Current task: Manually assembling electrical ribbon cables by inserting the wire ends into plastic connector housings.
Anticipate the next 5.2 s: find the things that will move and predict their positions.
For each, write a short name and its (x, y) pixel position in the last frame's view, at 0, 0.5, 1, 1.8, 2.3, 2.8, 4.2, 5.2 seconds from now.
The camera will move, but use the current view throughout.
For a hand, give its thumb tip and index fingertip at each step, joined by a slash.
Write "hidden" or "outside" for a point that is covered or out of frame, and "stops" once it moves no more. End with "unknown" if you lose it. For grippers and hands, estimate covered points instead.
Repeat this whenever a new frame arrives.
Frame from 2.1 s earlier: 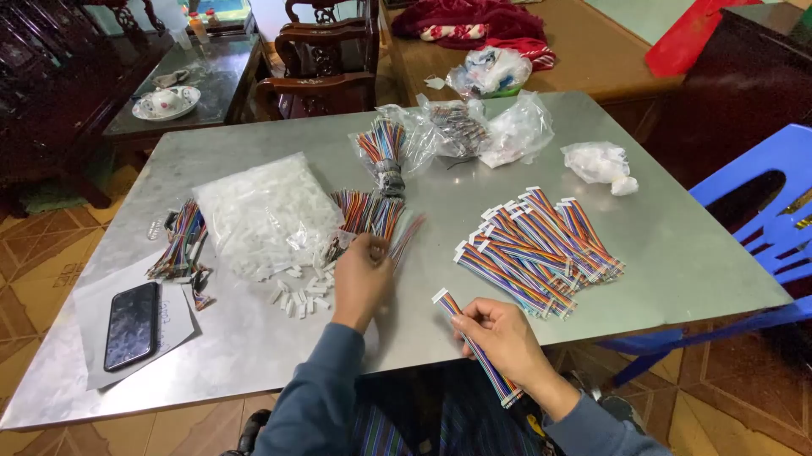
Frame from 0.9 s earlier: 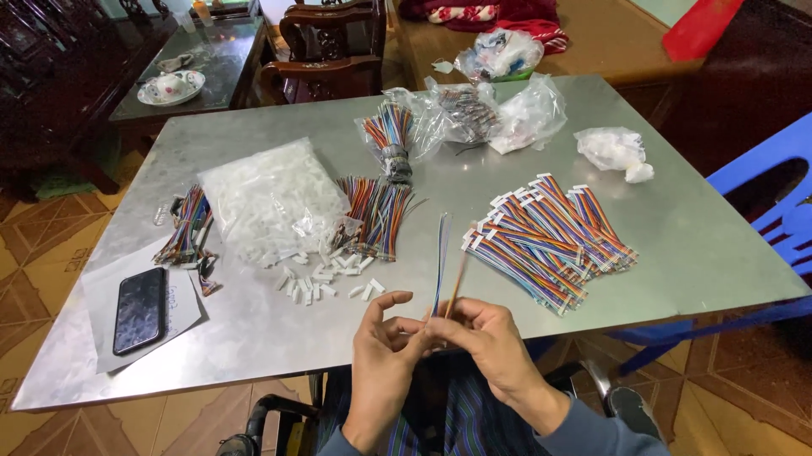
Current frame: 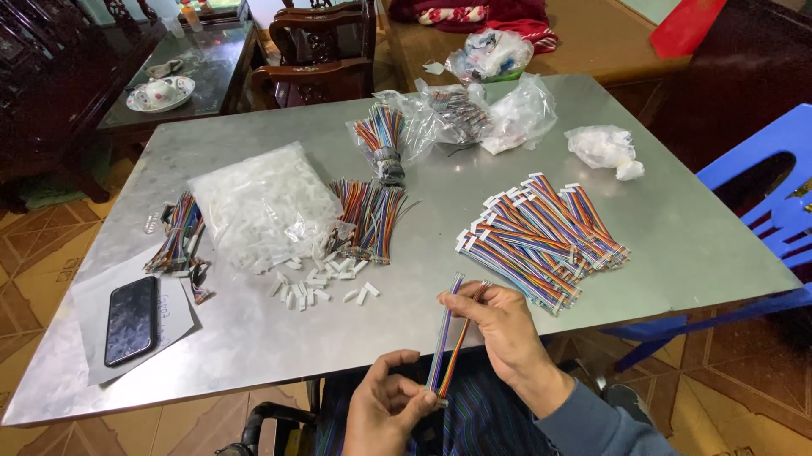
rainbow ribbon cable: (448, 342) (453, 393) (438, 344) (448, 308) (448, 312) (443, 316) (448, 318) (441, 319)
white plastic connector housing: (362, 296) (362, 296) (362, 296) (387, 306) (406, 314) (412, 315) (423, 314) (421, 311)
left hand: (438, 391)/(418, 357) (430, 338)/(425, 342) (414, 329)/(411, 340) (391, 321)/(392, 315) (408, 314)/(413, 305) (408, 313)/(418, 299) (419, 318)/(426, 303) (416, 316)/(423, 303)
right hand: (443, 298)/(454, 306) (421, 352)/(442, 357) (422, 338)/(426, 348) (429, 313)/(445, 328) (436, 317)/(444, 332) (426, 322)/(429, 335) (432, 323)/(440, 337) (426, 322)/(434, 332)

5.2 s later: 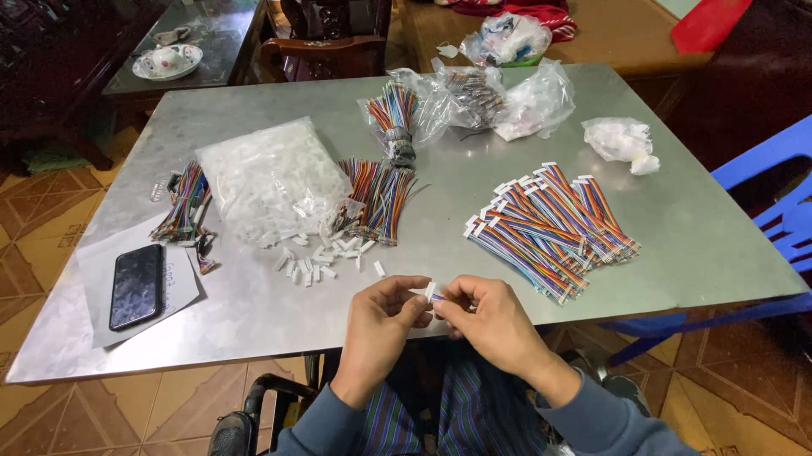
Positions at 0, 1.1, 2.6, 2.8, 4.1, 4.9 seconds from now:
rainbow ribbon cable: (449, 301) (448, 309) (453, 331) (460, 346) (489, 362) (493, 363)
white plastic connector housing: (430, 291) (438, 297) (450, 267) (434, 279) (429, 302) (434, 301)
left hand: (424, 297)/(431, 285) (429, 294)/(429, 315) (458, 383)/(447, 395) (443, 361)/(423, 337) (424, 298)/(429, 293) (430, 298)/(435, 294)
right hand: (434, 303)/(441, 314) (436, 311)/(436, 320) (455, 286)/(457, 290) (448, 300)/(462, 310) (445, 304)/(440, 307) (447, 305)/(446, 317)

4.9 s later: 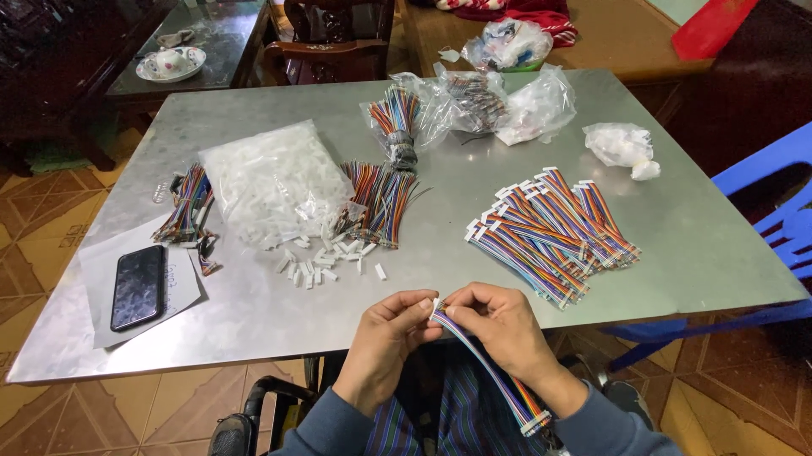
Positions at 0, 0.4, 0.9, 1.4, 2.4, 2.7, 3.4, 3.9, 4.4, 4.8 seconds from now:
rainbow ribbon cable: (495, 367) (493, 371) (503, 369) (457, 316) (450, 318) (445, 329) (445, 333) (460, 358) (472, 337) (483, 324)
white plastic connector housing: (436, 305) (439, 305) (441, 306) (439, 302) (441, 306) (433, 307) (429, 308) (429, 307) (425, 294) (446, 270)
left hand: (432, 302)/(437, 298) (434, 306)/(439, 300) (443, 314)/(444, 301) (438, 308)/(439, 295) (438, 309)/(443, 300) (427, 302)/(435, 317) (424, 304)/(426, 320) (423, 299)/(425, 318) (419, 289)/(418, 309) (397, 232)/(375, 224)
right hand: (449, 309)/(448, 321) (453, 309)/(452, 321) (455, 308)/(456, 320) (448, 303)/(454, 318) (447, 305)/(447, 314) (437, 311)/(437, 323) (436, 309)/(434, 320) (431, 316)/(429, 323) (446, 315)/(448, 326) (461, 290)/(463, 305)

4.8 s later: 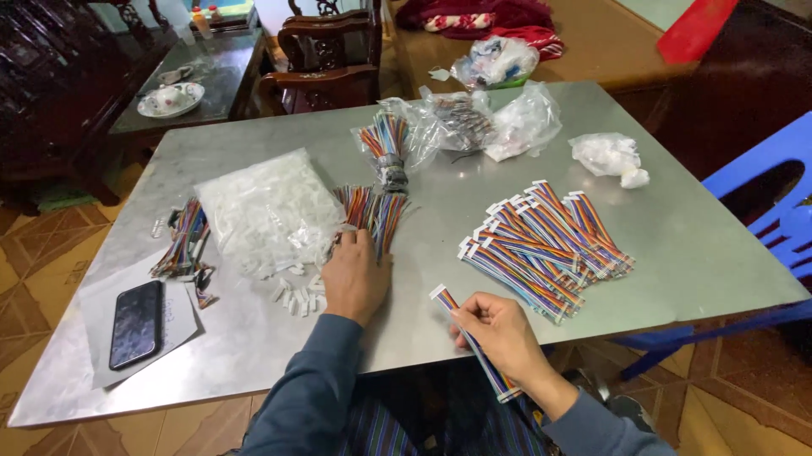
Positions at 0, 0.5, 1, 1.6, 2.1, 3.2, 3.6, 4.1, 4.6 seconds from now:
rainbow ribbon cable: (477, 346) (478, 348) (494, 280) (508, 285) stops
rainbow ribbon cable: hidden (390, 234) (419, 263) (427, 290) (434, 296) (451, 324) (452, 349) (453, 378) (459, 384)
white plastic connector housing: (438, 293) (441, 292) (455, 257) (464, 249) stops
left hand: (390, 255)/(368, 249) (371, 239)/(365, 236) (418, 303)/(403, 280) (427, 339)/(410, 309) (428, 341)/(407, 304) (437, 372)/(413, 317) (444, 393)/(425, 339) (435, 326)/(431, 336) (437, 331)/(429, 337)
right hand: (453, 312)/(457, 327) (456, 312)/(461, 329) (473, 277)/(475, 290) (424, 331)/(429, 342) (420, 338)/(419, 338) (428, 329)/(440, 341) (448, 304)/(448, 307) (430, 335)/(442, 354) (429, 343)/(442, 359)

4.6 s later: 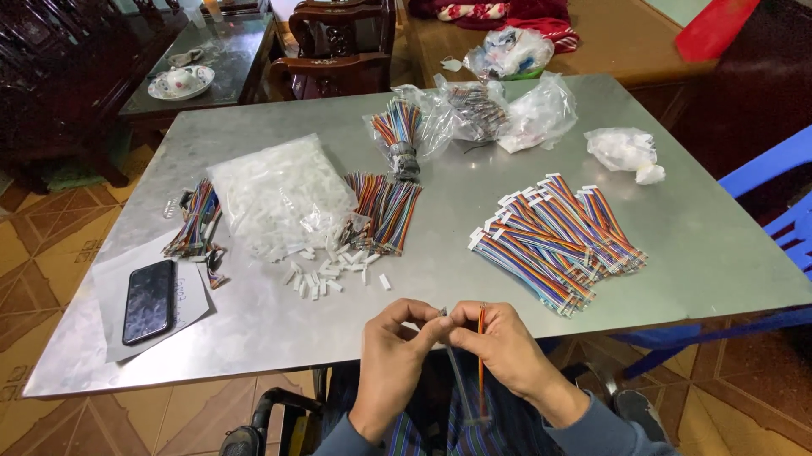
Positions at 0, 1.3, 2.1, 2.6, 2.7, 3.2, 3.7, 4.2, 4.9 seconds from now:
rainbow ribbon cable: (469, 370) (488, 343) (485, 350) (487, 350) (492, 352) (498, 353) (456, 304) stops
white plastic connector housing: (384, 281) hidden (432, 309) (433, 311) (433, 312) (434, 310) (430, 302) stops
left hand: (450, 317)/(441, 323) (393, 284)/(386, 273) (429, 307)/(436, 295) (431, 308)/(438, 298) (432, 307)/(438, 297) (434, 314)/(440, 300) (429, 303)/(437, 291) stops
right hand: (441, 329)/(453, 344) (445, 312)/(449, 317) (448, 318)/(449, 331) (448, 318)/(462, 336) (450, 319)/(466, 337) (449, 320)/(460, 326) (442, 306)/(459, 323) (444, 319)/(451, 318) (441, 317)/(451, 319)

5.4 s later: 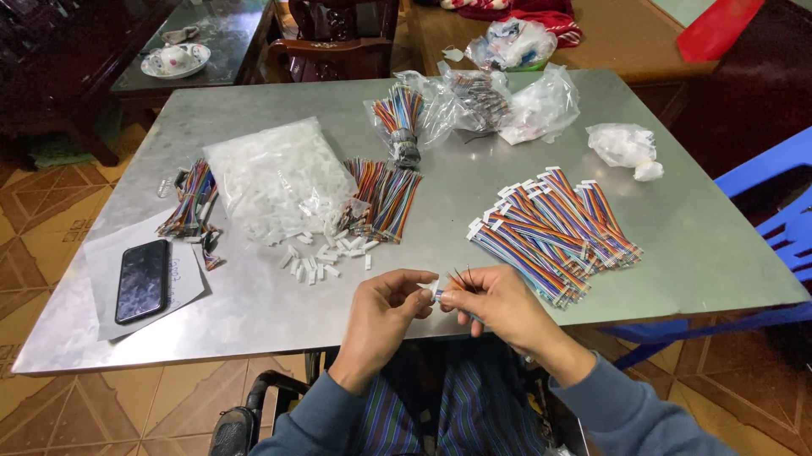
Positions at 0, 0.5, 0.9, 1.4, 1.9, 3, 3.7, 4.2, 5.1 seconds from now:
rainbow ribbon cable: (459, 289) (454, 288) (453, 290) (454, 294) (473, 341) (438, 278) (449, 317) (450, 370) (479, 352)
white plastic connector housing: (434, 290) (435, 283) (437, 284) (435, 286) (444, 285) (426, 217) (440, 256) (436, 273) (427, 306)
left hand: (433, 295)/(436, 279) (432, 283)/(436, 300) (432, 285)/(433, 301) (427, 284)/(425, 303) (437, 282)/(427, 304) (451, 331)/(428, 346) (456, 371)/(438, 380) (447, 309)/(436, 304) (429, 310)/(429, 311)
right hand: (442, 295)/(443, 302) (440, 295)/(443, 312) (439, 299)/(441, 307) (434, 303)/(443, 315) (441, 301)/(443, 309) (442, 305)/(448, 313) (460, 277)/(462, 281) (430, 314)/(445, 328) (452, 292)/(452, 300)

